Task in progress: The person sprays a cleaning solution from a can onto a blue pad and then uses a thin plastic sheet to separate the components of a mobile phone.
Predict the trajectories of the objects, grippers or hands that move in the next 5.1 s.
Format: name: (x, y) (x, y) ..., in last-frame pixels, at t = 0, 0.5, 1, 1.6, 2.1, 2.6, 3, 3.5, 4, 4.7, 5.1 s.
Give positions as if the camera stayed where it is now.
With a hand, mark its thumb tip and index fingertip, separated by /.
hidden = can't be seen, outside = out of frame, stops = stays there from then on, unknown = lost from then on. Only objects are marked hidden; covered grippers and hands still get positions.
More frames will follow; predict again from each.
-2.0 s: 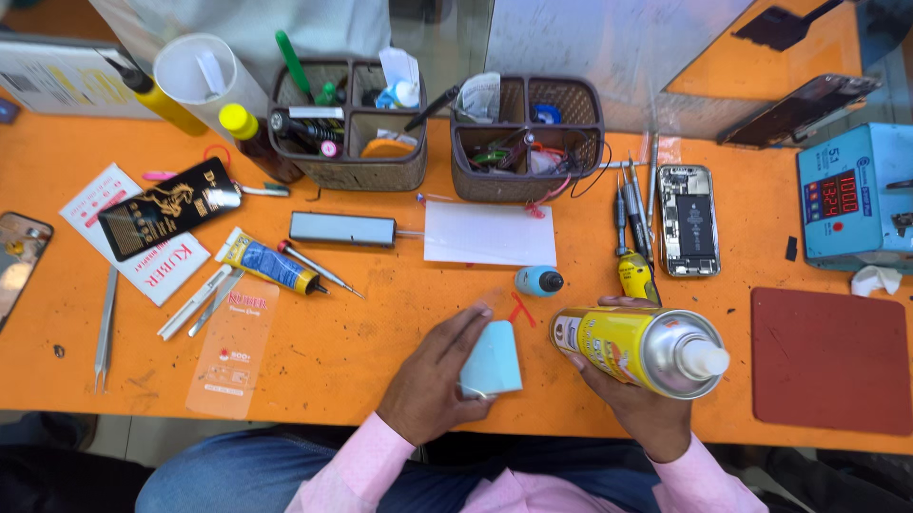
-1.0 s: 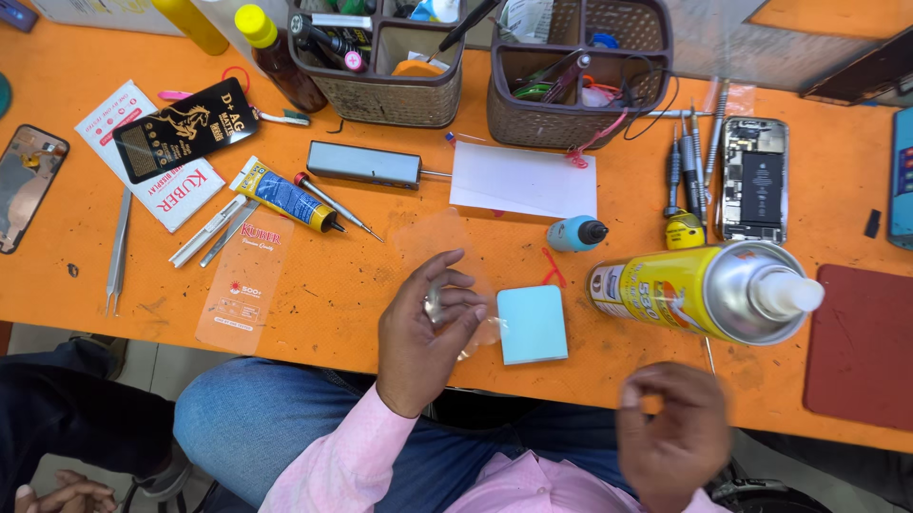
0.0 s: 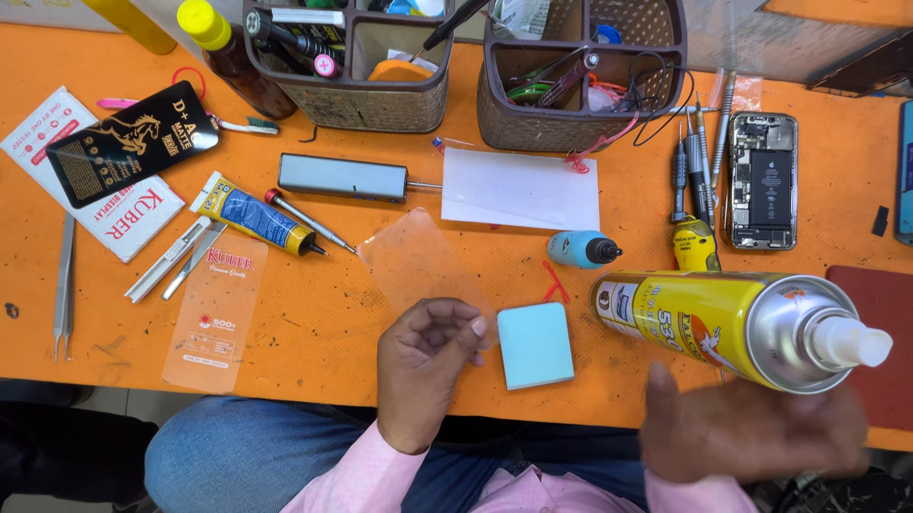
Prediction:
yellow spray can: (725, 321) (734, 297) stops
light blue square pad: (535, 345) (535, 345) (532, 339) (527, 328) (530, 330) (527, 326) (527, 323) (528, 325) (517, 334) stops
thin clear plastic sheet: (421, 266) (435, 259) (444, 255) (498, 291) (501, 304) (495, 277) (479, 250) (497, 247) (466, 269) stops
left hand: (481, 325)/(476, 317) (481, 317)/(474, 303) (480, 315)/(475, 302) (471, 322)/(466, 309) (475, 325)/(468, 303) (486, 311)/(468, 286) (489, 312)/(475, 280) (491, 310)/(485, 279) (477, 331)/(468, 307) (477, 331)/(469, 305) (474, 328)/(460, 303)
right hand: (615, 343)/(718, 326) (646, 313)/(768, 272) (503, 380)/(565, 306) (504, 365)/(560, 293) (510, 361)/(556, 294) (512, 359)/(557, 290) (516, 358)/(555, 288) (517, 363)/(554, 289) (509, 369)/(538, 293) (513, 370)/(540, 292) (506, 390)/(552, 307)

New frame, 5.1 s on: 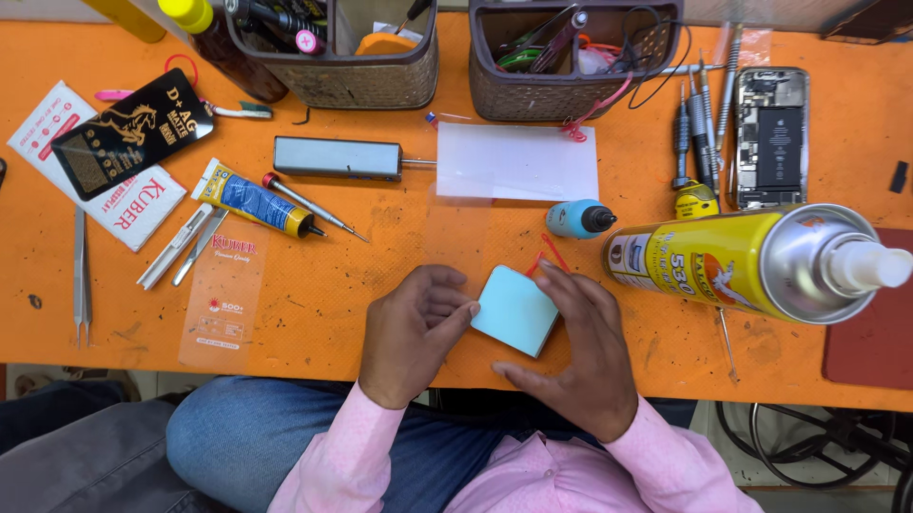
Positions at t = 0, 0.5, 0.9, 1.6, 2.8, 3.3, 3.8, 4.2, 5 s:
yellow spray can: (739, 261) (739, 261) (703, 315) (573, 310) (741, 306) stops
thin clear plastic sheet: (459, 249) (440, 222) (434, 223) (450, 233) (467, 261) (460, 258) (505, 267) (515, 252) (494, 264)
left hand: (473, 306)/(458, 282) (466, 300)/(457, 275) (453, 298)/(453, 267) (444, 303)/(452, 266) (479, 312)/(468, 312) (474, 313)/(463, 313) (477, 315)/(464, 316) (482, 302)/(471, 306) (476, 311)/(468, 309)
right hand: (506, 366)/(549, 282) (746, 341)/outside (630, 346)/(725, 312) (510, 355)/(458, 298) (566, 392)/(614, 344) (506, 343)/(531, 274) stops

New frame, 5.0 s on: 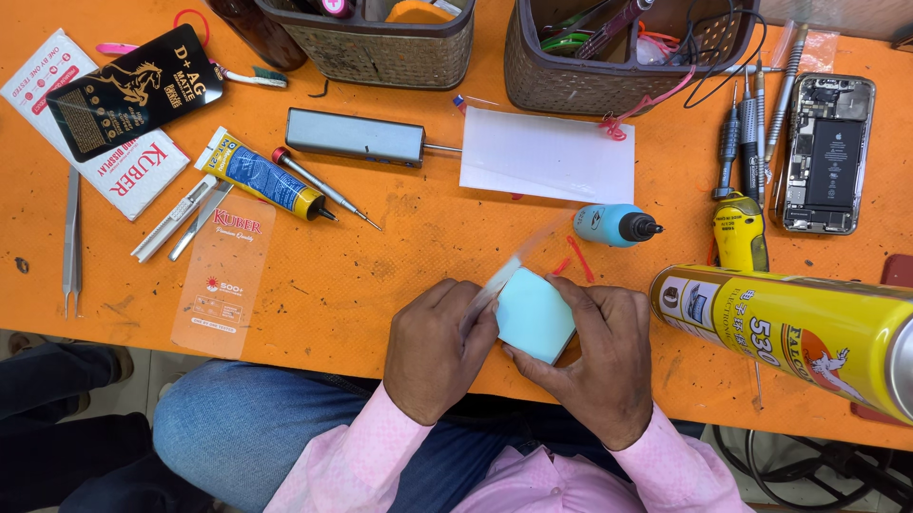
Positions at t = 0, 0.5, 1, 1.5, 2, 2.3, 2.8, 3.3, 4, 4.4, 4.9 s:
thin clear plastic sheet: (514, 265) (472, 265) (484, 263) (491, 268) (486, 256) (486, 251) (492, 247) (484, 260) (489, 252) (483, 240) (496, 242)
left hand: (490, 313)/(482, 310) (477, 330)/(467, 324) (483, 327)/(469, 330) (485, 322)/(479, 321) (482, 318)/(473, 316) (486, 312)/(476, 314) (486, 308)/(476, 321) (485, 324)/(479, 324) (489, 309)/(480, 311) (492, 302)/(481, 306) (493, 300)/(481, 307)

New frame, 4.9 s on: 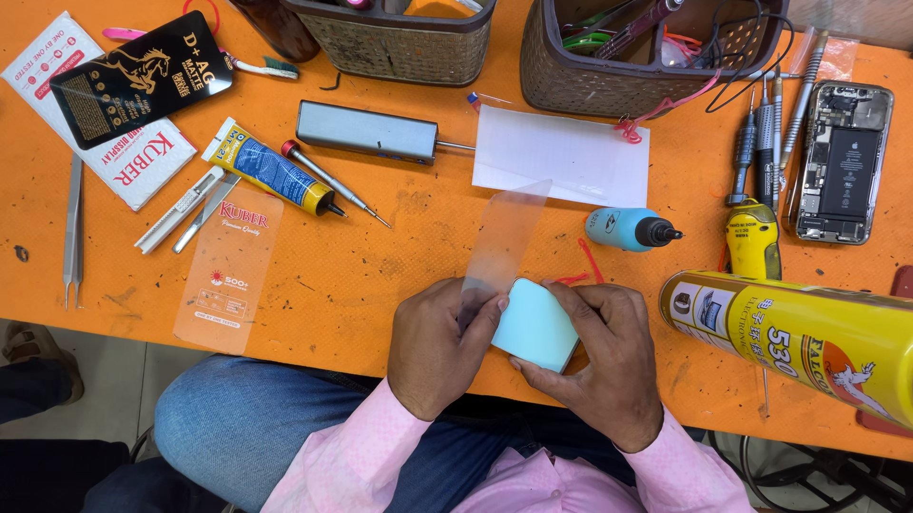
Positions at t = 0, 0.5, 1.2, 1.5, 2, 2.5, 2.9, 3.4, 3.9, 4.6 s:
thin clear plastic sheet: (505, 242) (506, 221) (488, 236) (485, 236) (504, 223) (517, 233) (439, 235) (442, 248) (436, 251) (480, 261)
left hand: (501, 301)/(489, 308) (504, 284)/(495, 294) (501, 305)/(485, 301) (504, 296)/(490, 298) (517, 274)/(507, 276) (516, 275)/(500, 273) (476, 314)/(466, 309) (477, 307)/(464, 307) (479, 309)/(469, 312) (490, 310)/(479, 310)
right hand: (523, 360)/(554, 286) (520, 358)/(551, 285) (523, 360)/(552, 282) (518, 363)/(548, 283) (518, 362)/(548, 281) (518, 361)/(549, 281) (527, 371)/(518, 283) (492, 365)/(565, 273) (511, 361)/(571, 271) (527, 359)/(570, 288)

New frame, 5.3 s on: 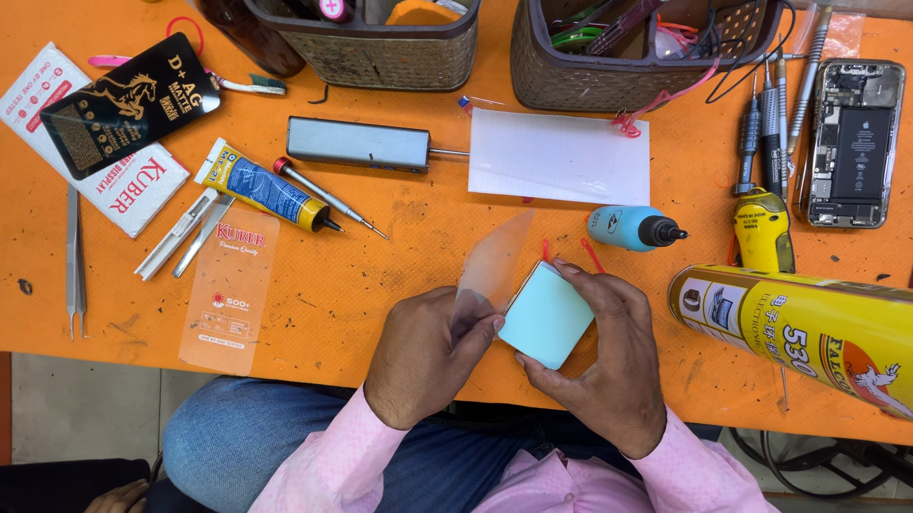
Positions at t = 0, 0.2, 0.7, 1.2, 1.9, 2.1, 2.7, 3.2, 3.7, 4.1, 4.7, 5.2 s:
yellow spray can: (796, 331) (796, 331) (796, 331) (875, 337) (621, 326) (617, 324) (836, 309) (825, 325) (803, 324) stops
thin clear plastic sheet: (489, 271) (494, 274) (470, 239) (468, 247) (483, 250) (482, 248) (477, 244) (476, 245) (496, 254) stops
left hand: (496, 321)/(486, 322) (494, 318)/(489, 317) (484, 314)/(473, 300) (466, 307)/(462, 277) (461, 302)/(467, 264) (458, 300)/(465, 262) (478, 308)/(473, 274) (491, 316)/(482, 315) (498, 322)/(487, 319) (493, 326)/(485, 324) (494, 329)/(486, 327) (499, 315)/(493, 316)
right hand: (528, 361)/(567, 270) (527, 358)/(565, 273) (614, 431)/(649, 387) (808, 333)/outside (558, 367)/(489, 320) (554, 366)/(484, 316) (790, 297)/outside (832, 373)/(902, 296) (524, 367)/(578, 283) (526, 359)/(580, 280) (527, 361)/(578, 280) (528, 361)/(576, 289)

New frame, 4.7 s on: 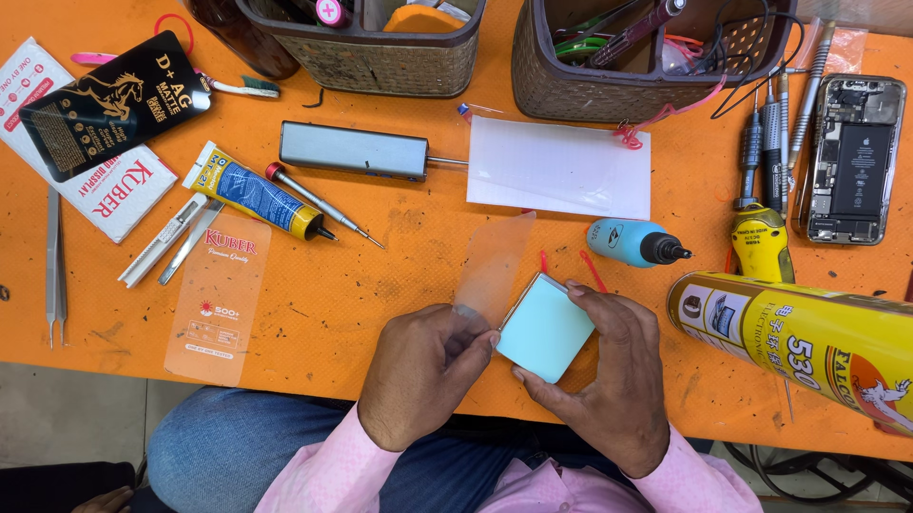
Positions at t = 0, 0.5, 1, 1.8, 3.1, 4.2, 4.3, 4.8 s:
thin clear plastic sheet: (492, 272) (496, 269) (498, 258) (524, 264) (527, 236) (529, 259) (529, 258) (527, 231)
left hand: (491, 339)/(483, 336) (497, 325)/(490, 326) (503, 324)/(491, 325) (505, 314)/(496, 315) (509, 317)/(498, 310) (510, 307)/(498, 302) (512, 300)/(503, 296) (517, 303)/(498, 304)
right hand: (524, 372)/(577, 292) (524, 371)/(575, 300) (527, 368)/(578, 281) (523, 373)/(567, 280) (523, 372)/(562, 277) stops

